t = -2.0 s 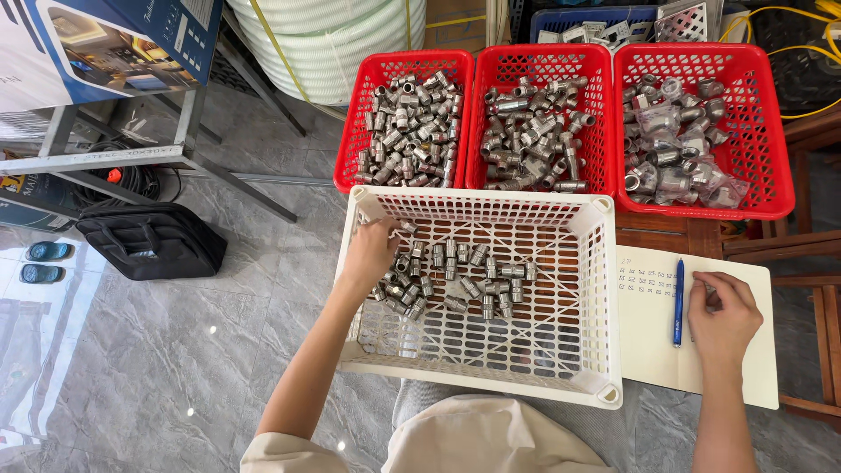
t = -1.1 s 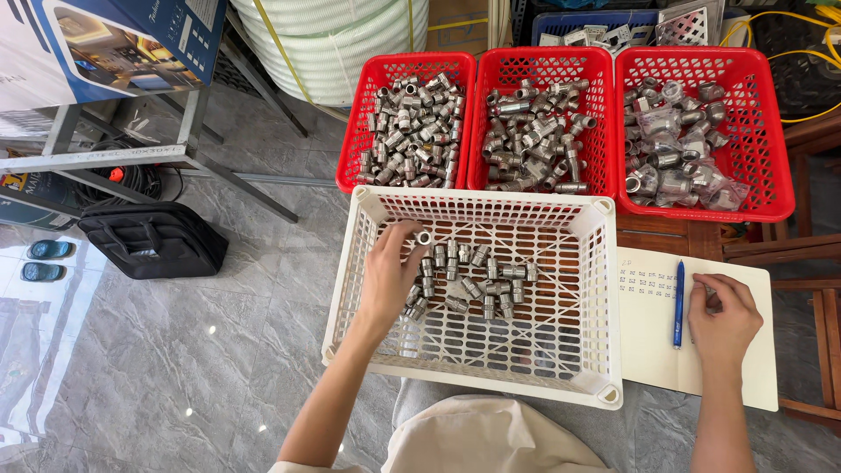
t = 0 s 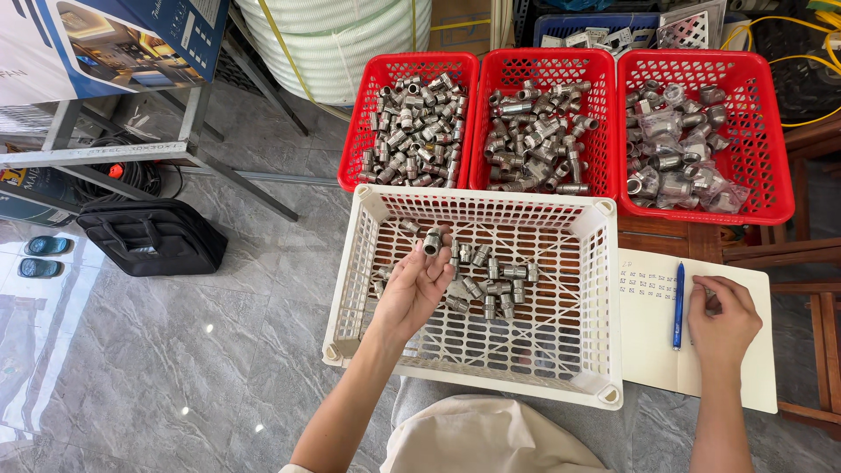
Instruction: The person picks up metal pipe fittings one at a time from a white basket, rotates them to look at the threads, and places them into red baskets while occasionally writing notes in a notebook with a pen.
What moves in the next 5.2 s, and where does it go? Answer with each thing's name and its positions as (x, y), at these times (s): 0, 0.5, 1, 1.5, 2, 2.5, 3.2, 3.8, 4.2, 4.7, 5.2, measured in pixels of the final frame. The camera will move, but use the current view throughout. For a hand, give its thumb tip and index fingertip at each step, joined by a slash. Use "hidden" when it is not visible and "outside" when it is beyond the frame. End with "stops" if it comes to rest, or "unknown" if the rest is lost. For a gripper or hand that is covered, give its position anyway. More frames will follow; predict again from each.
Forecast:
steel threaded pipe fitting: (432, 242) (437, 261) (416, 213) (425, 131) hidden hidden hidden hidden hidden hidden hidden
steel threaded pipe fitting: (409, 226) (409, 226) (409, 226) (409, 226) (409, 226) (421, 224) (444, 251) (428, 233) (421, 235) (367, 166) hidden
left hand: (421, 248)/(425, 256) (444, 274)/(440, 251) (426, 221)/(420, 203) (427, 141)/(421, 123) (388, 243)/(414, 225) (422, 231)/(423, 215) (452, 259)/(448, 239) (417, 238)/(433, 236) (419, 242)/(415, 220) (373, 178)/(374, 174) (379, 187)/(387, 179)

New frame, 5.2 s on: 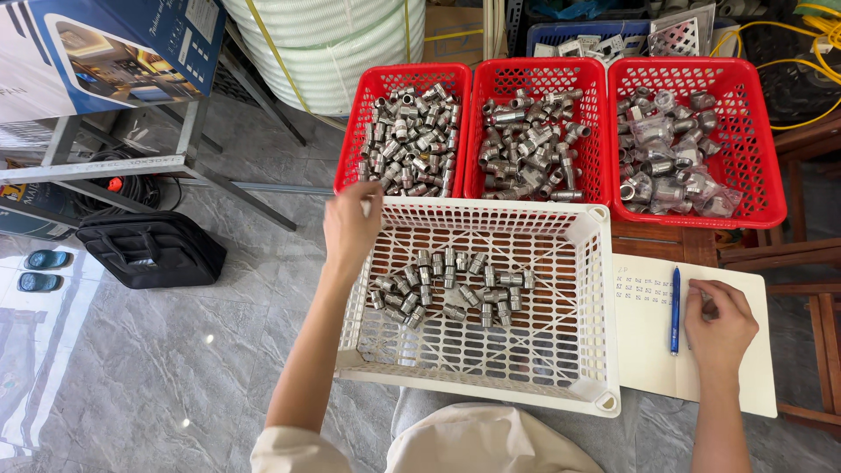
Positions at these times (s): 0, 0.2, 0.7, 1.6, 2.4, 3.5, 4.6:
blue pen: (674, 311) (675, 311) (733, 297) (734, 322) (711, 316) (734, 330) (665, 330)
left hand: (374, 196)/(382, 188) (423, 271)/(411, 252) (432, 302)/(411, 259) stops
right hand: (692, 288)/(688, 279) (668, 291)/(683, 277) (712, 288)/(724, 286) (685, 301)/(689, 305) (699, 291)/(709, 278) (681, 300)/(686, 297) (627, 309)/(631, 311)

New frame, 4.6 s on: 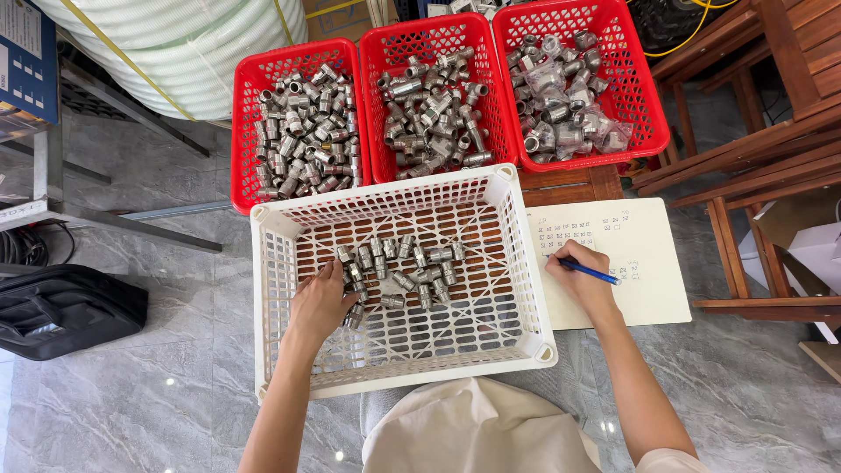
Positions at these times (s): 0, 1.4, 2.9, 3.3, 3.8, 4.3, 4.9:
steel threaded pipe fitting: (343, 254) (343, 254) (359, 244) (356, 248) (353, 251) (358, 258) (325, 240)
left hand: (360, 295)/(339, 264) (349, 284)/(334, 276) (360, 259)/(346, 235) (344, 261)/(341, 226) (335, 256)/(344, 253) (366, 273)/(350, 238) (330, 239)/(329, 223)
right hand: (549, 258)/(553, 259) (594, 228)/(570, 220) (593, 227)/(584, 219) stops

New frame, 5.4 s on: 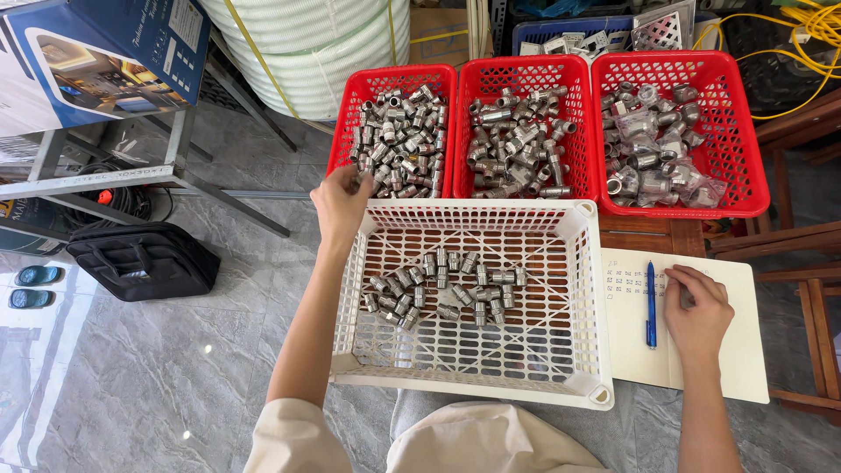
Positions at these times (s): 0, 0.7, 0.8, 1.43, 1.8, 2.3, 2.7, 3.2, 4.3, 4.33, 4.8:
steel threaded pipe fitting: (430, 264) (430, 264) (430, 264) (436, 257) (461, 264) (441, 257) (428, 251) (385, 262) (370, 256) (364, 258) (387, 270)
left hand: (370, 175)/(357, 167) (408, 264)/(405, 251) (417, 271)/(410, 255) (440, 270)/(429, 250) (448, 274)/(451, 261) (440, 268)/(436, 252) (432, 260)/(432, 241) (452, 273)/(442, 257) (416, 264)/(423, 231) (416, 265)/(423, 230) (429, 269)/(436, 241)

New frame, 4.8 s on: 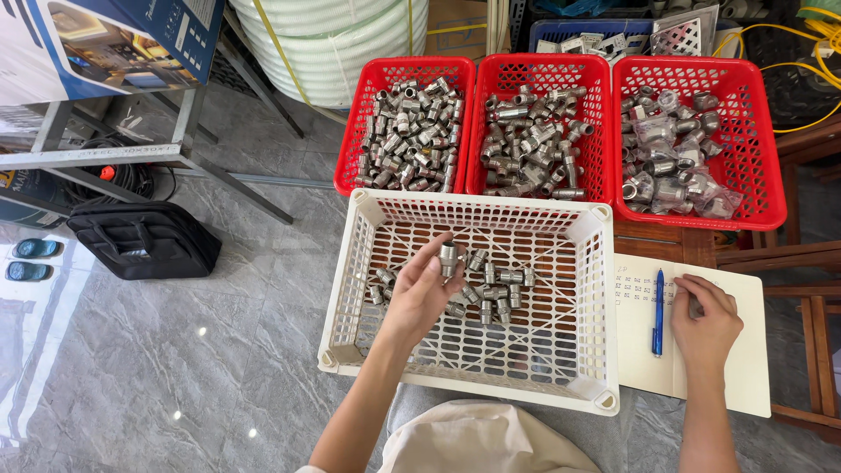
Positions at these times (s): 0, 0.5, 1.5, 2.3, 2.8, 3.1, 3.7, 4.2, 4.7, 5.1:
blue pen: (658, 313) (658, 313) (663, 311) (669, 334) (665, 336) (659, 336) (664, 337) (671, 312) (654, 310) (654, 310)
steel threaded pipe fitting: (448, 259) (394, 170) hidden hidden hidden hidden hidden hidden hidden hidden
left hand: (439, 264)/(448, 235) (401, 177)/(397, 163) (437, 285)/(422, 249) (438, 284)/(423, 249) (438, 285)/(424, 249) (437, 285)/(424, 249) (437, 286)/(423, 249) (432, 284)/(421, 250) (365, 294)/(385, 274) (385, 296)/(386, 276)
right hand: (680, 289)/(670, 280) (681, 290)/(672, 280) (672, 296)/(661, 281) (632, 305)/(640, 305) (628, 312)/(633, 317) (629, 312)/(634, 318) (634, 311)/(636, 315) (677, 293)/(662, 280) (688, 294)/(676, 274) (679, 292)/(675, 276)

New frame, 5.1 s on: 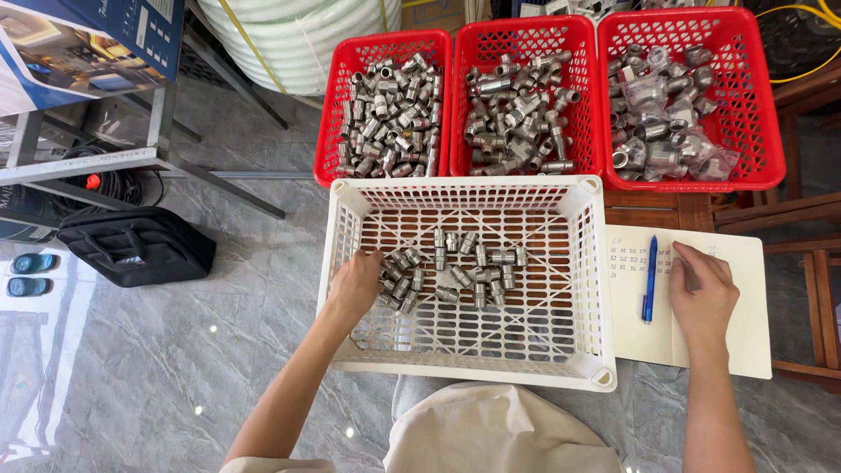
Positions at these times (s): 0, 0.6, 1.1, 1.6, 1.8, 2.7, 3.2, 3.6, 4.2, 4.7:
steel threaded pipe fitting: hidden (414, 257) (419, 253) (413, 248) (416, 248) (416, 246) (421, 249) (417, 255) (411, 257) (354, 171)
left hand: (376, 286)/(375, 266) (422, 270)/(414, 245) (410, 257)/(425, 238) (401, 251)/(419, 245) (402, 249)/(421, 242) (403, 250)/(417, 240) (409, 259)/(416, 228) (419, 272)/(414, 238) (403, 259)/(412, 236) (357, 181)/(356, 169)

